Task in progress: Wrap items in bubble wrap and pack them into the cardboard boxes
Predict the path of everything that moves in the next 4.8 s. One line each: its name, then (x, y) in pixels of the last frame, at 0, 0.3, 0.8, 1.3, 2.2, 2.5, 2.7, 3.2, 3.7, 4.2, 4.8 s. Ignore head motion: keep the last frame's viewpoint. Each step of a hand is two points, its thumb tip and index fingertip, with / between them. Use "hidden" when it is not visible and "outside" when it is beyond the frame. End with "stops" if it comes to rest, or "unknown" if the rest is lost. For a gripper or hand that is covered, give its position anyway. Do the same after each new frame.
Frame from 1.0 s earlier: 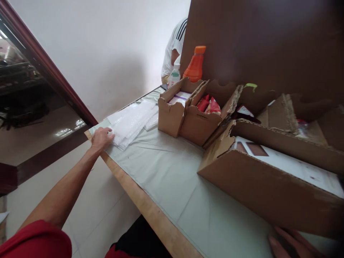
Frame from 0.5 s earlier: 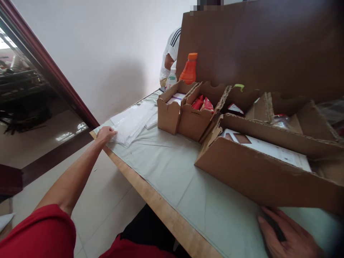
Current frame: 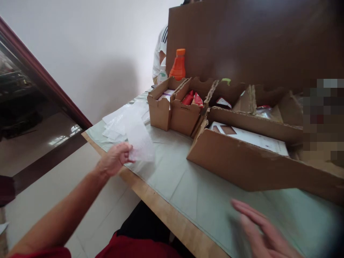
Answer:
long bubble wrap sheet: (139, 137) (185, 181) (237, 218) (216, 208) (196, 203) (178, 185) (178, 185) (174, 169) (171, 167) (172, 168) (173, 170)
left hand: (133, 146)/(131, 149) (220, 238)/(209, 240) (220, 229)/(230, 227) (183, 198)/(194, 183) (160, 155)/(159, 146) (168, 143)/(170, 129) (161, 174)/(173, 165) (163, 188)/(165, 170) (164, 201)/(168, 188) (163, 190)/(166, 182) (164, 190)/(167, 181)

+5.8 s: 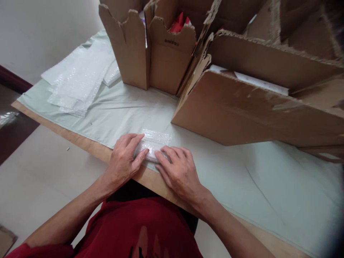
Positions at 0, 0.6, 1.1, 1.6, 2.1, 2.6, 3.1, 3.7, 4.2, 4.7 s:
long bubble wrap sheet: (154, 146) (169, 174) (282, 216) hidden outside (287, 104) (305, 100) hidden outside outside
cardboard box with white carton: (249, 99) (249, 99) (249, 99) (249, 99) (249, 99) (249, 99) (243, 104) hidden (286, 135) outside
left hand: (144, 149)/(144, 136) (165, 174)/(166, 143) unknown
right hand: (160, 160)/(157, 152) (176, 182)/(179, 156) (318, 215)/(315, 201) unknown

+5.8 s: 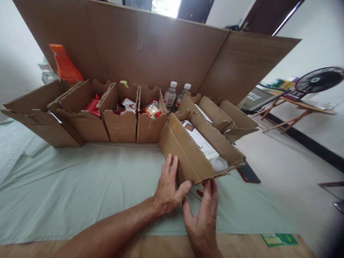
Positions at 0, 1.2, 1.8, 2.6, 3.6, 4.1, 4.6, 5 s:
short bubble wrap sheet: hidden hidden hidden hidden hidden outside (1, 182) (126, 210)
cardboard box with white carton: (199, 150) (176, 109) stops
cardboard box with cracker packet: (151, 118) (151, 118) (170, 166) (154, 148) (150, 142) stops
right hand: (187, 195)/(208, 181) (165, 139)/(165, 123) (203, 206)/(190, 199) (173, 171)/(176, 167) unknown

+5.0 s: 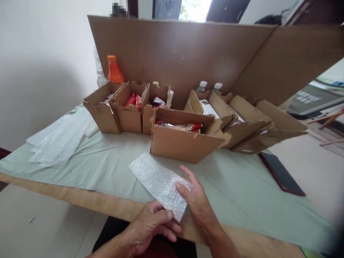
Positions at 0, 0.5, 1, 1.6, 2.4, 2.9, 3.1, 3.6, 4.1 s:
short bubble wrap sheet: (160, 184) (180, 185) (183, 186) (181, 191) (168, 186) (167, 183) (167, 183) (168, 179) (169, 184)
left hand: (178, 211)/(176, 214) (173, 197)/(180, 183) (166, 197)/(171, 180) (148, 174)/(147, 177) (155, 212)/(162, 203) (158, 207)/(161, 193) (155, 207)/(163, 200) (159, 192)/(161, 181) (159, 182)/(160, 173)
right hand: (175, 179)/(178, 167) (198, 187)/(195, 173) (240, 219)/(236, 204) (205, 205)/(205, 193) (181, 227)/(175, 213) (174, 212)/(167, 205) (175, 207)/(168, 201) (174, 198)/(170, 191) (174, 197)/(172, 189)

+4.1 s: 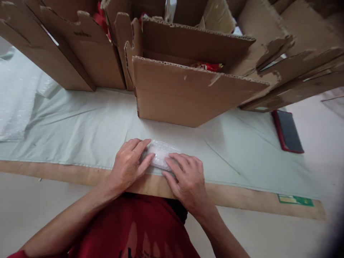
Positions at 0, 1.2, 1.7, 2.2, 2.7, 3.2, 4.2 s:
short bubble wrap sheet: (162, 155) hidden (210, 99) (215, 93) (203, 133) (228, 161) hidden
cardboard box with cracker packet: (188, 77) (188, 77) (190, 76) (195, 65) (178, 114) (220, 144) (215, 100)
left hand: (150, 152)/(151, 142) (172, 77)/(191, 59) (167, 88)/(181, 91) (137, 91)/(118, 31) (124, 139)/(120, 133) (144, 149)/(141, 129) (181, 153)/(173, 114)

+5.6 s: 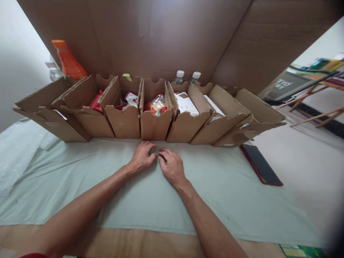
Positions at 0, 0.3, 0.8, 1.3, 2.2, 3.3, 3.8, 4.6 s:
long bubble wrap sheet: hidden hidden hidden hidden hidden outside (2, 148) (33, 176)
cardboard box with maroon pouch and sachets: (125, 110) (125, 110) (119, 107) (113, 182) (164, 140) (134, 140) stops
left hand: (154, 154)/(159, 146) (146, 198)/(154, 183) (139, 191)/(146, 184) (78, 181)/(62, 166) (130, 160)/(133, 150) (31, 197)/(43, 187) outside (70, 192)/(80, 172)
right hand: (160, 156)/(156, 155) (160, 155)/(156, 152) (127, 112)/(127, 108) (163, 210)/(155, 209) (180, 161)/(182, 161) unknown

